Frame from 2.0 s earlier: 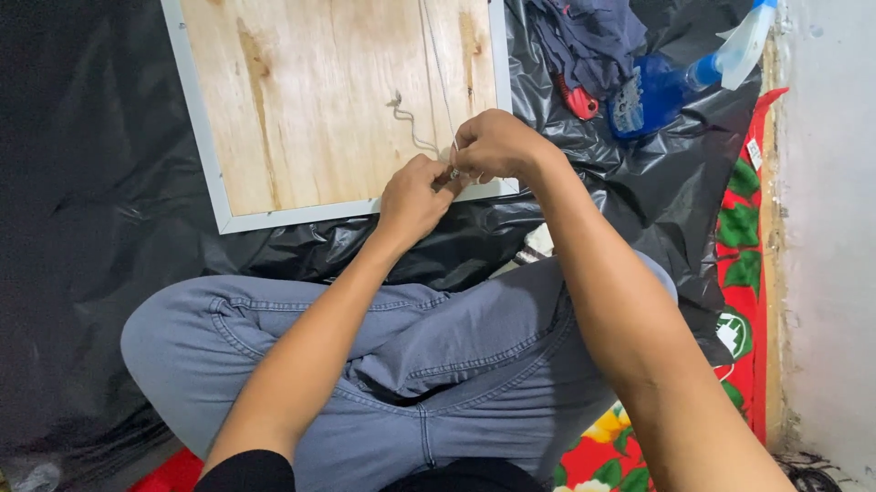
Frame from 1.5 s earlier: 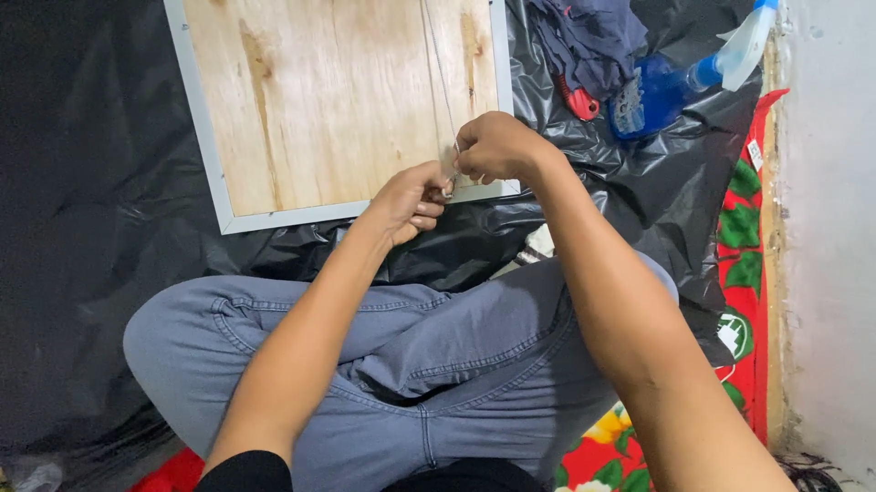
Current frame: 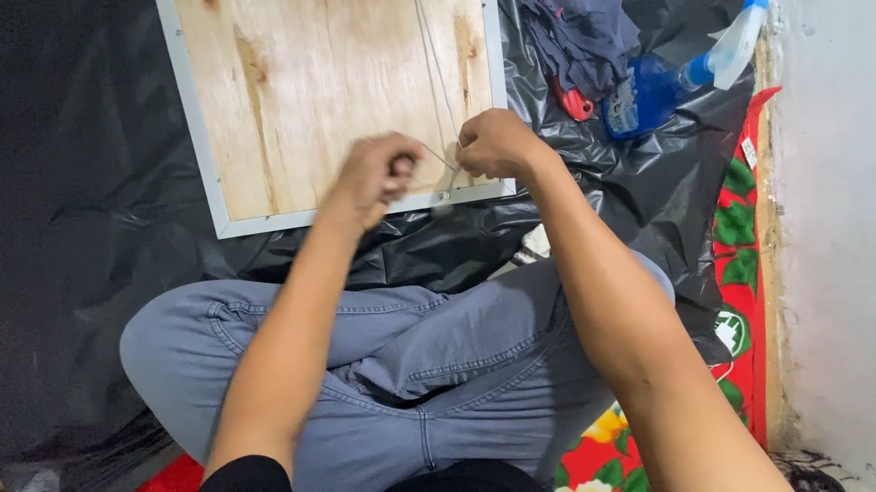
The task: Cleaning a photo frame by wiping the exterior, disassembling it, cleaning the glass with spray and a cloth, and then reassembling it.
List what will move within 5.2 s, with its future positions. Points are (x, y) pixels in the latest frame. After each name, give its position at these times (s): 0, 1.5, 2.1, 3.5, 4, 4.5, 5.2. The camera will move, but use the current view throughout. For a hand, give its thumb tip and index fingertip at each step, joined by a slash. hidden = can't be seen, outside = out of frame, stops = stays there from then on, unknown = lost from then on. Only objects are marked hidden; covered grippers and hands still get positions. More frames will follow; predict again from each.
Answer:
white hanging string: (446, 107) (443, 103) (448, 107) (443, 103) (445, 101) (441, 86) (404, 98)
left hand: (415, 147)/(415, 155) (451, 182)/(438, 181) (391, 141)/(396, 144) (454, 182)/(443, 176) (447, 178)/(441, 193) (459, 188)/(449, 172) (429, 160)/(428, 163)
right hand: (468, 161)/(464, 158) (461, 159)/(458, 156) (469, 163)/(464, 162) (452, 163)/(455, 161) (468, 158)/(469, 155) (448, 144)/(453, 147) (461, 182)/(454, 181)

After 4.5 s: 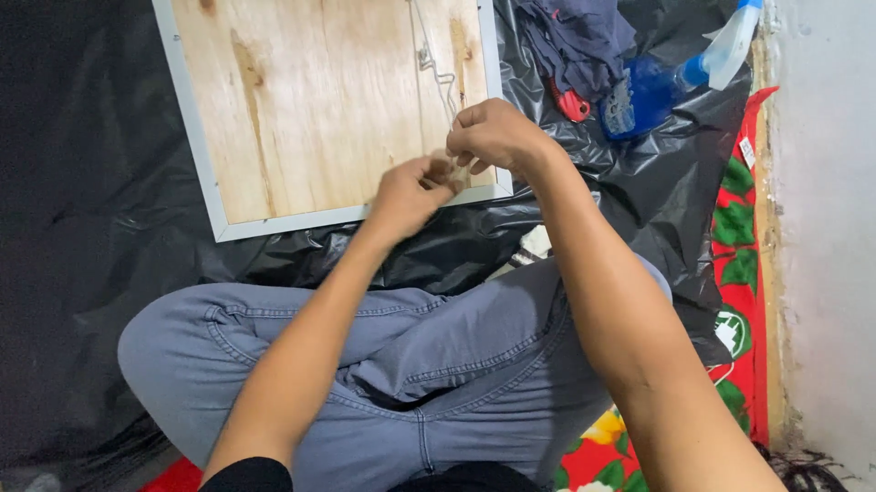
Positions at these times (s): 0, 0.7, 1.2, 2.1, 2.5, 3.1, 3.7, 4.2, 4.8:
white hanging string: (441, 89) (404, 101) (427, 104) (410, 97) (455, 137) (486, 71) (431, 45) outside outside
left hand: (459, 190)/(449, 174) (429, 162)/(428, 165) (446, 187)/(441, 198) (434, 156)/(429, 133) (445, 185)/(445, 189) (476, 210)/(468, 216) (418, 82)/(415, 91) unknown
right hand: (448, 145)/(452, 149) (461, 184)/(454, 183) (447, 133)/(417, 132) (453, 183)/(452, 176) (483, 106)/(481, 101) (581, 29)/outside (469, 70)/(477, 65) (477, 100)/(473, 93) (509, 82)/(506, 73)

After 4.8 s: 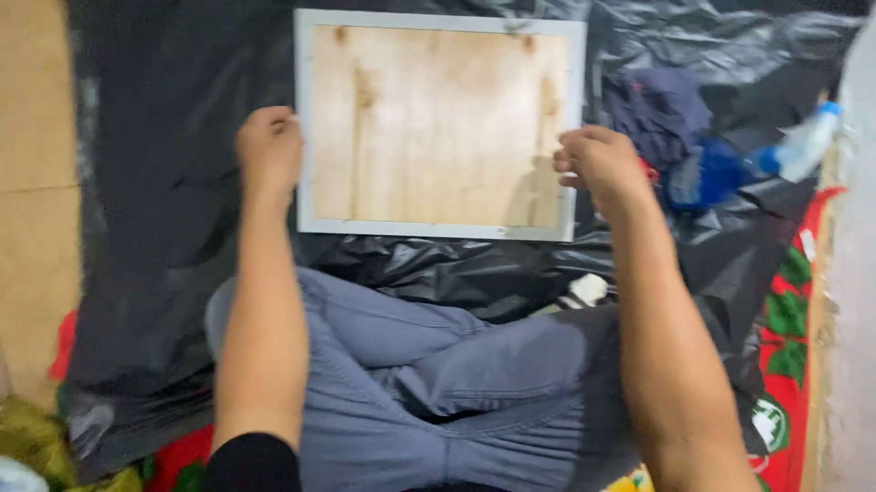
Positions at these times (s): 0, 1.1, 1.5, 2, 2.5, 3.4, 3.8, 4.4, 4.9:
left hand: (291, 127)/(286, 118) (312, 129)/(308, 128) (316, 131)/(311, 129) (322, 130)/(313, 127) (322, 124)/(311, 121) (326, 119)/(308, 118) (325, 120)/(307, 119) (326, 123)/(310, 121) (323, 128)/(310, 122)
right hand: (565, 146)/(561, 140) (574, 70)/(580, 66) (588, 65)/(580, 43) (585, 59)/(566, 45) (598, 77)/(588, 66) (569, 155)/(581, 151) (574, 163)/(591, 154) (575, 176)/(582, 166) (566, 150)/(582, 162)

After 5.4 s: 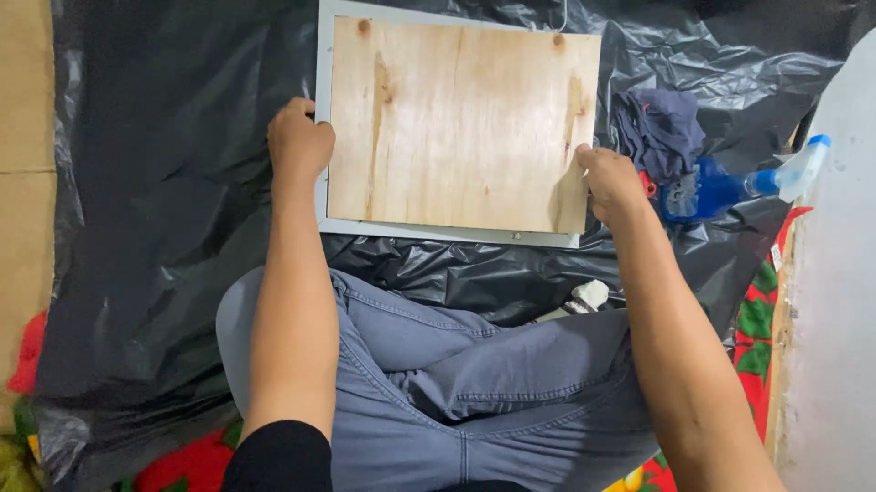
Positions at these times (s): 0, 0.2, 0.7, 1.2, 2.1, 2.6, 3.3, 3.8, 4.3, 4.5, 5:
plywood backing board: (460, 127) (465, 134) (494, 133) (466, 58) hidden hidden outside stops
light blue paper sheet: hidden hidden (454, 147) (454, 147) (454, 147) (454, 147) (454, 147) (454, 147) (465, 151) (469, 151) (481, 153)
left hand: (316, 121)/(308, 108) (319, 113)/(306, 109) (331, 109)/(328, 120) (267, 102)/(288, 89) (118, 49)/(174, 26) (361, 75)/(334, 60) (356, 107)/(331, 98) (394, 172)/(335, 143) (444, 212)/(374, 170) (444, 211)/(377, 166) (444, 205)/(393, 163)
right hand: (580, 144)/(582, 154) (587, 148)/(582, 157) (650, 142)/(635, 153) (676, 157)/(721, 75) unknown

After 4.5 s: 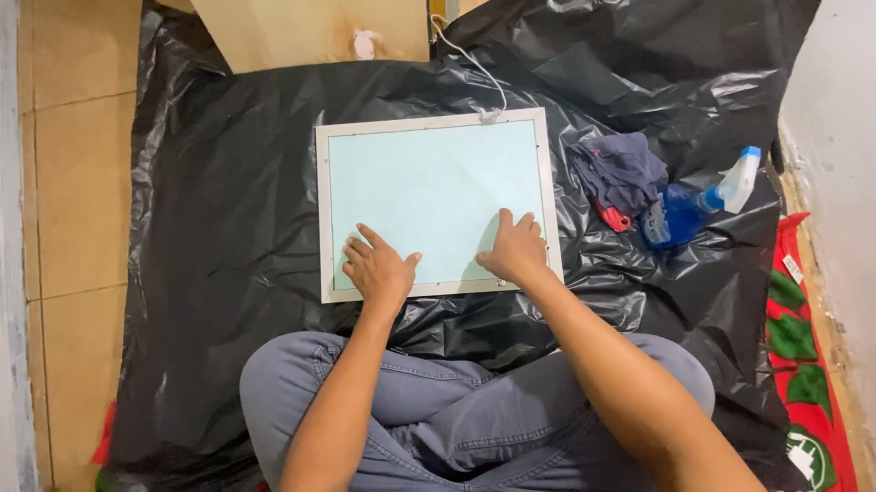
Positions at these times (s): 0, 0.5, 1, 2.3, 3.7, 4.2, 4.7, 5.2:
white picture frame with glass: (438, 205) (438, 205) (438, 205) (438, 205) (427, 201) (429, 196) (424, 196) (411, 205)
light blue paper sheet: (437, 205) (444, 204) (448, 202) (180, 174) (180, 190) stops
dark purple-gray cloth: (619, 171) (619, 171) (619, 171) (619, 171) (496, 194) (493, 197) (376, 236) (436, 237)
left hand: (416, 254)/(358, 227) (414, 249)/(370, 223) (406, 239)/(389, 216) (204, 217)/(204, 231) (330, 218)/(307, 217) (325, 226)/(311, 214) (321, 223)/(317, 216) (341, 213)/(321, 204)
right hand: (478, 257)/(506, 215) (476, 255)/(509, 213) (484, 236)/(517, 204) (492, 235)/(503, 210) (513, 181)/(521, 166) (469, 218)/(481, 187) (369, 253)/(355, 230) (476, 218)/(482, 190)

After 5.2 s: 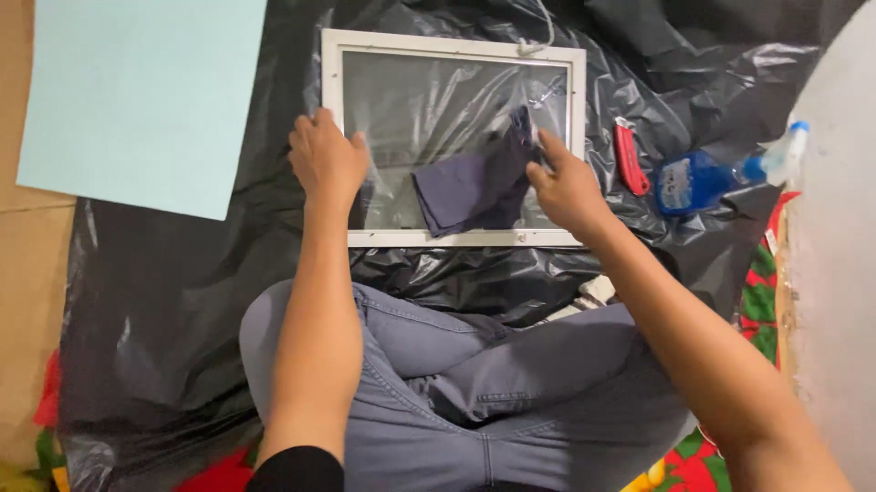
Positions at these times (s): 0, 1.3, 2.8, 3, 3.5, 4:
white picture frame with glass: (452, 142) (503, 159) (484, 150) (476, 150) (463, 148) (466, 147)
dark purple-gray cloth: (476, 184) (505, 211) (509, 169) (526, 199) (404, 166) (349, 166)
left hand: (361, 139)/(334, 123) (524, 244)/(521, 213) (490, 211)/(509, 178) (503, 229)/(515, 196) (388, 197)/(389, 172) (338, 162)/(334, 157)
right hand: (529, 170)/(535, 136) (608, 138)/(607, 125) (557, 143)/(556, 134) (535, 158)/(535, 148) (519, 162)/(523, 156) (519, 164)/(524, 157)

